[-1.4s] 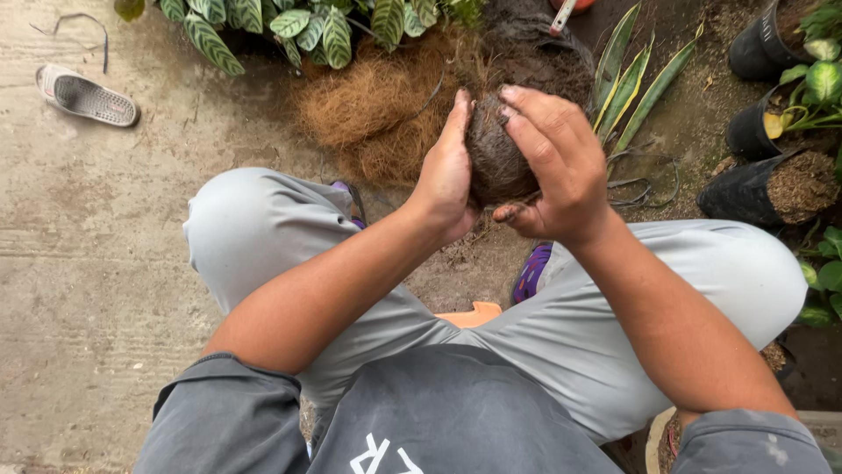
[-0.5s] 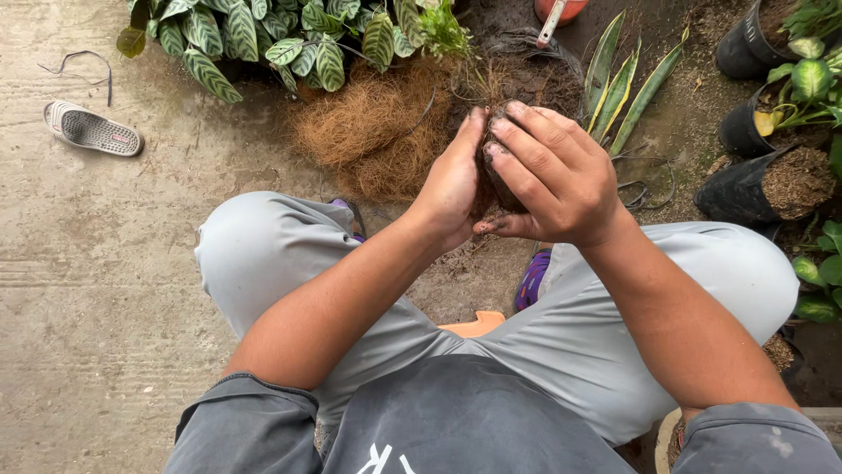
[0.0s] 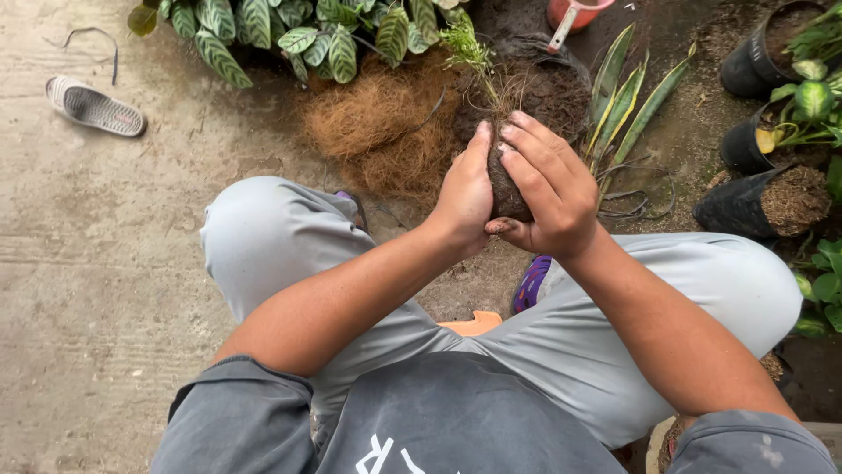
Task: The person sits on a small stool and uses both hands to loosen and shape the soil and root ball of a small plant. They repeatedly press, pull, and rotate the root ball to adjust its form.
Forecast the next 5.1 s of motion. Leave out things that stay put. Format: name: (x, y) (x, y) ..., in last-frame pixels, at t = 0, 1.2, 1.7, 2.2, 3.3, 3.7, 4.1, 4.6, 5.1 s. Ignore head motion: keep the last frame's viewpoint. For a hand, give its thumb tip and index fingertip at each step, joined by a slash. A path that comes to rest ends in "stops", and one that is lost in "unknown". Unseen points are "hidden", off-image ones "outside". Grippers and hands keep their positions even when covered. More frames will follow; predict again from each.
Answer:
small green plant with soil root ball: (508, 169) (509, 185) (505, 166) (510, 181) (513, 178) (505, 194) (506, 193) (514, 179) (510, 194)
left hand: (479, 124)/(515, 136) (486, 143)/(516, 146) (482, 121)/(523, 133) (484, 135)/(518, 138) (488, 134)/(525, 146) (480, 146)/(513, 154) (477, 147)/(511, 156) (479, 136)/(520, 143) (481, 149)/(512, 158)
right hand: (479, 223)/(505, 151) (491, 236)/(507, 171) (499, 235)/(508, 153) (508, 232)/(513, 159) (499, 231)/(514, 152) (488, 255)/(497, 174) (489, 251)/(495, 171) (505, 233)/(516, 156) (489, 267)/(505, 178)

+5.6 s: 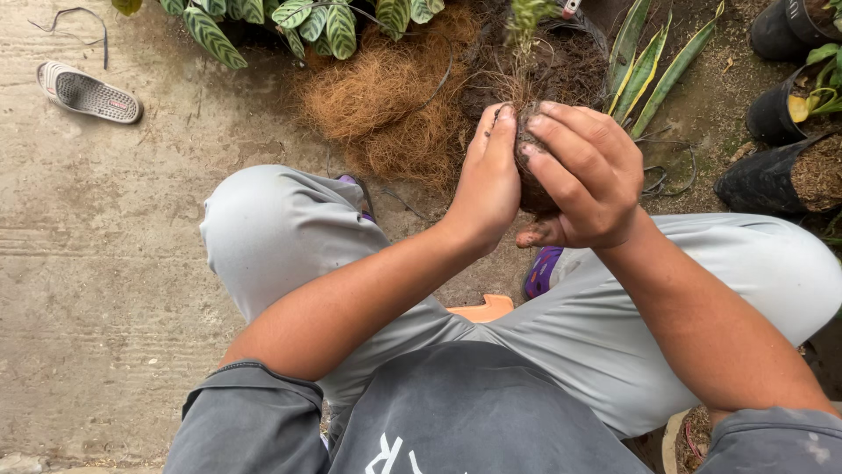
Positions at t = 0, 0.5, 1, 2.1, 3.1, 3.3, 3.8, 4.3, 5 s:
small green plant with soil root ball: (533, 161) (527, 163) (531, 167) (537, 169) (533, 159) (534, 161) (547, 160) (527, 154) (536, 142)
left hand: (504, 106)/(534, 113) (495, 105)/(533, 121) (502, 113)/(537, 127) (513, 111)/(541, 121) (496, 95)/(548, 112) (498, 100)/(545, 117) (500, 93)/(560, 111) (496, 71)/(541, 109) (502, 83)/(555, 107)
right hand: (506, 241)/(528, 149) (490, 215)/(526, 140) (495, 218)/(528, 146) (536, 209)/(537, 146) (504, 221)/(526, 142) (506, 224)/(526, 147) (539, 213)/(546, 143) (513, 225)/(523, 149) (522, 178)/(535, 120)

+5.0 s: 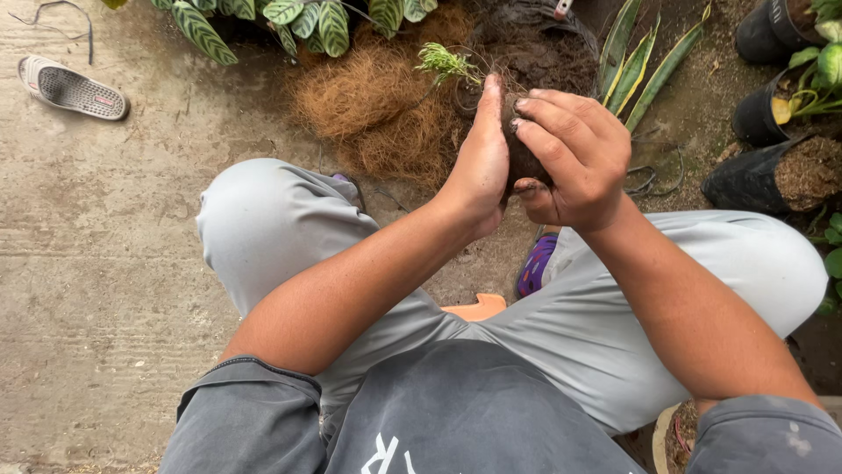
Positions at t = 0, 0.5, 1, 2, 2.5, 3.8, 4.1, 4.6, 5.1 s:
small green plant with soil root ball: (522, 145) (517, 153) (520, 142) (529, 153) (541, 135) (525, 93) (525, 77) (476, 86) (461, 118)
left hand: (488, 87)/(540, 110) (483, 98)/(519, 118) (475, 85)/(515, 101) (482, 90)/(526, 105) (491, 81)/(546, 87) (542, 102)/(523, 20) (520, 93)/(515, 49) (501, 89)/(469, 76) (484, 107)/(450, 106)
right hand: (509, 181)/(520, 123) (502, 210)/(512, 134) (526, 210)/(524, 126) (569, 185)/(533, 120) (584, 169)/(555, 104) (573, 102)/(557, 100) (565, 89)/(563, 73) (629, 54)/(616, 51) (585, 67)/(596, 64)

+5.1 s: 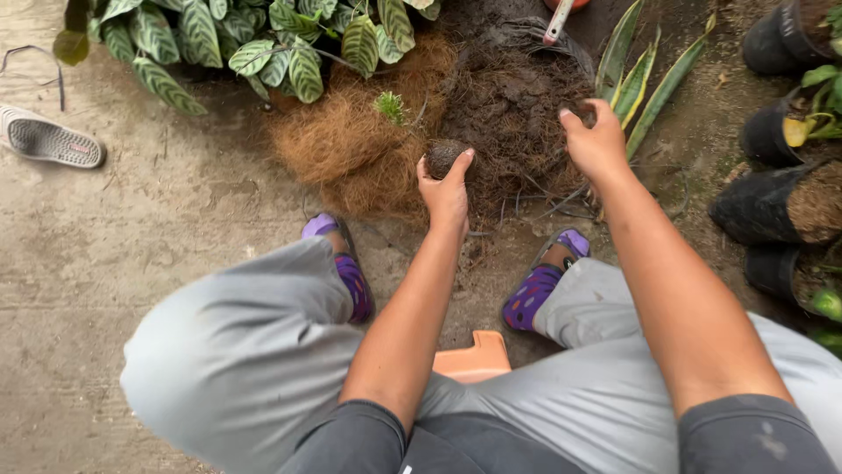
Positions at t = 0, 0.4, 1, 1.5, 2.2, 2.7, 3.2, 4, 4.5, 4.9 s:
small green plant with soil root ball: (446, 161) (433, 174) (410, 196) (423, 180) (439, 135) (464, 88) (491, 74) (491, 98) (491, 105) (497, 104)
clump of dark wet soil: hidden (537, 105) (529, 103) (535, 80) (484, 44) (471, 67) hidden hidden hidden hidden
left hand: (468, 151)/(437, 147) (451, 166)/(425, 158) (418, 189)/(406, 184) (423, 167)/(406, 162) (401, 99)/(438, 98) (427, 57)/(437, 44) (474, 70)/(469, 54) (479, 73)/(484, 65) (482, 79)/(480, 70) (513, 111)/(490, 67)
right hand: (565, 114)/(577, 110) (536, 125)/(551, 104) (519, 114)/(525, 88) (557, 73)/(543, 61) (487, 63)/(494, 21) (485, 128)/(501, 45) (535, 102)/(616, 17) (516, 112)/(528, 54) (505, 108)/(511, 78) (523, 88)/(528, 56)

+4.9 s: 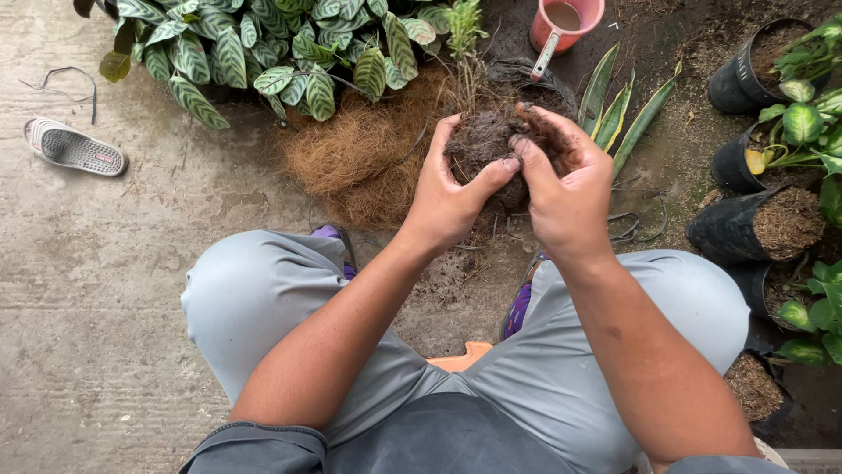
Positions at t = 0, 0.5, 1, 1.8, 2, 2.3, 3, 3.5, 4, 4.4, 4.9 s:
small green plant with soil root ball: (495, 155) (499, 155) (503, 143) (504, 149) (500, 147) (490, 157) (502, 180) (522, 183) (525, 199) (525, 184) (512, 176)
left hand: (510, 164)/(487, 119) (506, 167)/(483, 113) (509, 176)/(481, 113) (502, 160)/(494, 117) (500, 155)/(495, 119) (446, 127)/(491, 123) (501, 161)/(515, 153) (518, 173)/(527, 146) (530, 200)/(537, 166) (524, 201)/(524, 148) (520, 202)/(512, 144)
right hand: (519, 142)/(524, 111) (538, 135)/(558, 107) (531, 132)/(542, 96) (536, 128)/(543, 105) (537, 138)/(537, 119) (497, 166)/(503, 124) (526, 209)/(521, 152) (554, 228)/(555, 153) (548, 247)/(590, 176) (572, 252)/(567, 192) (556, 252)/(572, 198)

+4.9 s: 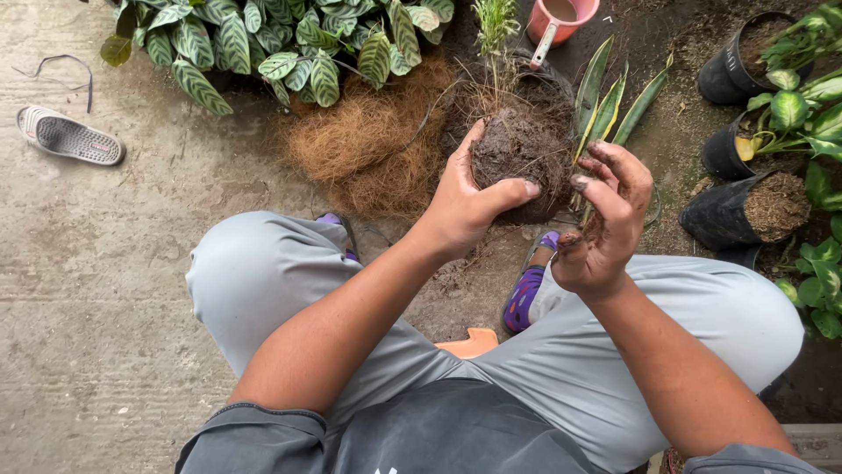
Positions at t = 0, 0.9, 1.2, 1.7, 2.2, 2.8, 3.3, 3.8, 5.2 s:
small green plant with soil root ball: (521, 161) (517, 181) (518, 177) (519, 189) (521, 197) (517, 192) (515, 197) (505, 194) (528, 182)
left hand: (531, 187)/(521, 129) (515, 184)/(514, 145) (519, 190)/(520, 143) (508, 182)/(521, 150) (512, 172)/(524, 152) (512, 183)/(516, 157) (510, 175)/(516, 164) (497, 170)/(506, 158) (517, 168)/(530, 143)
right hand: (569, 234)/(583, 181) (523, 238)/(539, 185) (552, 238)/(559, 171) (528, 241)/(537, 184) (550, 233)/(551, 169) (531, 235)/(536, 182) (547, 224)/(532, 168) (543, 216)/(524, 162) (526, 231)/(559, 151)

